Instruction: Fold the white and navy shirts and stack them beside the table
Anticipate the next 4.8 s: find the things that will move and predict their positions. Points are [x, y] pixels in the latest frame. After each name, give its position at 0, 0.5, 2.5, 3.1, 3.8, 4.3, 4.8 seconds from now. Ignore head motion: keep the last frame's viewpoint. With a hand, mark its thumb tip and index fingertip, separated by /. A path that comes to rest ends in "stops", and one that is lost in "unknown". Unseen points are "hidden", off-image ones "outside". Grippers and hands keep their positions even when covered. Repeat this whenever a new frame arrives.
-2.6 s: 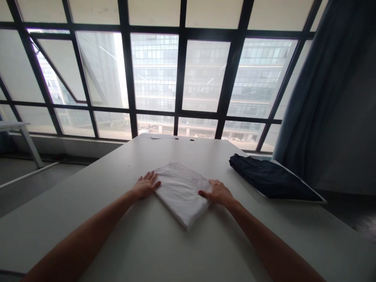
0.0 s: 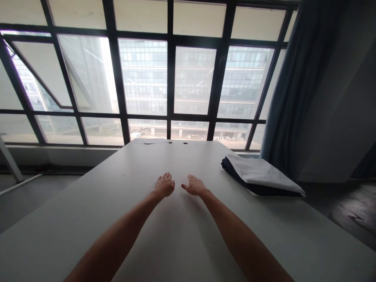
white shirt: [261, 172] [261, 172] [194, 196] [183, 193] [178, 186] [181, 231] [180, 235]
right hand: [182, 186]/[187, 177] [183, 187]/[187, 181] [170, 214]/[169, 213] [199, 192]/[199, 184] [197, 183]/[196, 173] [199, 188]/[197, 187] [181, 210]/[180, 209]

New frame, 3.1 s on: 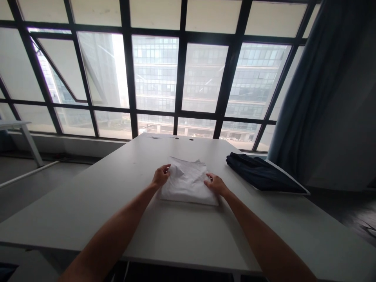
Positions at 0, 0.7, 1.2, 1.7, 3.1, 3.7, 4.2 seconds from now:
white shirt: [188, 182] [185, 175] [186, 211] [186, 214] [186, 209] [185, 212] [186, 216]
left hand: [171, 173]/[171, 165] [169, 163]/[169, 156] [171, 172]/[173, 176] [187, 190]/[179, 194] [115, 153]/[114, 148] [175, 192]/[173, 191] [175, 183]/[173, 182]
right hand: [204, 181]/[205, 174] [203, 172]/[202, 164] [204, 175]/[203, 175] [187, 193]/[186, 193] [238, 162]/[242, 155] [197, 203]/[193, 197] [194, 192]/[195, 190]

